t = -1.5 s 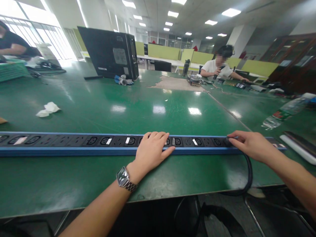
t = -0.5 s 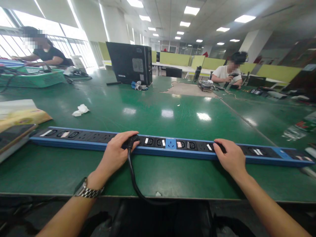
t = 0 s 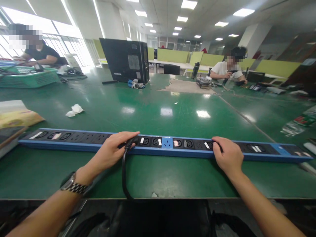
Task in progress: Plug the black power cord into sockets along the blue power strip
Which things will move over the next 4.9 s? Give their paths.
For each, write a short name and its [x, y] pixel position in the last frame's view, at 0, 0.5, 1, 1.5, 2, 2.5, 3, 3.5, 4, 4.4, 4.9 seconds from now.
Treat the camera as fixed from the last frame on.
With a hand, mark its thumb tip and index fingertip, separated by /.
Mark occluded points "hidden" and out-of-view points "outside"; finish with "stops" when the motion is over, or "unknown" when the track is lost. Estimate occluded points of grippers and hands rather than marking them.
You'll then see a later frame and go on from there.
black power cord: [124, 171] [167, 169] [170, 169] [216, 173] [209, 173] [211, 178] [258, 173] [273, 178] [261, 174] [165, 168] [124, 172]
left hand: [135, 142]/[139, 131] [167, 144]/[171, 136] [173, 129]/[171, 115] [188, 149]/[186, 132] [188, 150]/[184, 138] [188, 150]/[185, 139] [188, 150]/[185, 138] [189, 150]/[185, 138] [188, 149]/[186, 135] [151, 137]/[152, 128] [135, 143]/[135, 135]
right hand: [215, 143]/[212, 140] [215, 143]/[211, 139] [219, 130]/[214, 132] [206, 137]/[204, 140] [204, 138]/[204, 140] [203, 141]/[205, 144] [235, 126]/[235, 130] [249, 142]/[247, 143] [245, 137]/[245, 136] [194, 144]/[192, 142] [212, 145]/[211, 142]

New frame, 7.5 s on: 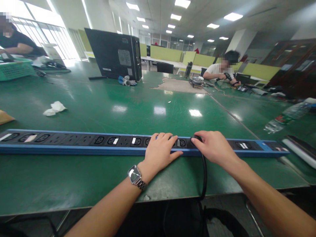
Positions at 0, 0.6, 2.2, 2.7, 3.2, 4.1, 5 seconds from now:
black power cord: [205, 171] [256, 173] [108, 180] [109, 179] [114, 175] [150, 171] [148, 170]
left hand: [182, 152]/[178, 139] [180, 153]/[178, 137] [119, 144]/[120, 134] [118, 144]/[119, 132] [119, 144]/[127, 136] [160, 141]/[163, 134] [160, 143]/[162, 134]
right hand: [194, 137]/[195, 138] [235, 142]/[234, 140] unknown

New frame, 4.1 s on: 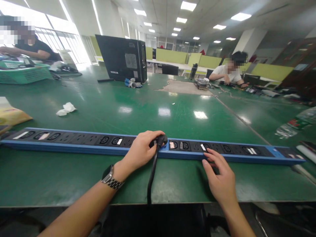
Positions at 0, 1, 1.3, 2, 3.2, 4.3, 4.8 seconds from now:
black power cord: [153, 172] [149, 177] [152, 174] [163, 175] [161, 168] [161, 195] [161, 195]
left hand: [162, 143]/[166, 137] [162, 145]/[165, 136] [161, 142]/[164, 134] [162, 151]/[168, 139] [158, 150]/[166, 138] unknown

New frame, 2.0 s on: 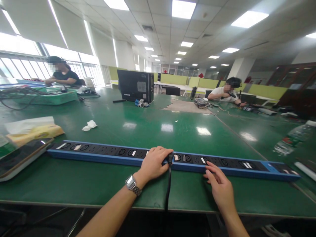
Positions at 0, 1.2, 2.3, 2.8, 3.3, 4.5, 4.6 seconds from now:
black power cord: [169, 183] [168, 176] [169, 196] [169, 196] [169, 196] [195, 183] [195, 182]

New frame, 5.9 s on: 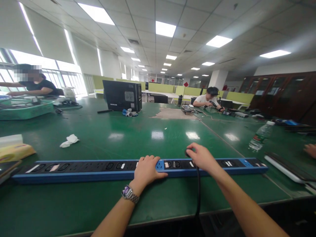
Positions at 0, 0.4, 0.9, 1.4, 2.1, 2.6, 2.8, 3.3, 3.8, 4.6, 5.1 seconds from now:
black power cord: [199, 184] [258, 183] [248, 191] [247, 191] [222, 191] [117, 197] [118, 198] [124, 190] [153, 193] [161, 194] [199, 186]
left hand: [167, 174]/[161, 161] [168, 173]/[161, 161] [168, 173]/[161, 161] [168, 173]/[161, 161] [178, 174]/[174, 152] [133, 161]/[132, 157] [138, 164]/[137, 159] [137, 163]/[134, 152] [162, 166]/[162, 158] [162, 170]/[160, 156] [167, 173]/[159, 159]
right hand: [189, 149]/[188, 149] [220, 145]/[220, 146] [220, 158]/[219, 158] [220, 158]/[221, 159] [195, 155]/[194, 148] [205, 186]/[203, 185] [204, 189]/[202, 189] [202, 192]/[200, 193] [202, 193]/[201, 194] [173, 170]/[173, 167] [184, 147]/[181, 147]

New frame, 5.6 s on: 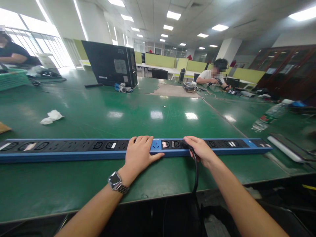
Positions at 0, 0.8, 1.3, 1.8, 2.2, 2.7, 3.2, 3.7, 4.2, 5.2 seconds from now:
black power cord: [197, 171] [199, 171] [258, 175] [242, 171] [241, 170] [239, 170] [244, 168] [157, 174] [110, 181] [141, 173]
left hand: [163, 153]/[155, 139] [164, 153]/[155, 139] [164, 153]/[155, 139] [164, 152]/[154, 139] [163, 152]/[154, 139] [163, 152]/[155, 139] [163, 152]/[155, 139] [149, 150]/[149, 136] [123, 148]/[123, 138] [150, 145]/[150, 137]
right hand: [183, 137]/[181, 140] [196, 140]/[194, 139] [236, 136]/[232, 132] [228, 143]/[224, 139] [224, 138]/[224, 139] [210, 128]/[212, 134] [225, 134]/[227, 135] [180, 162]/[174, 155] [196, 158]/[194, 163] [194, 159]/[192, 165]

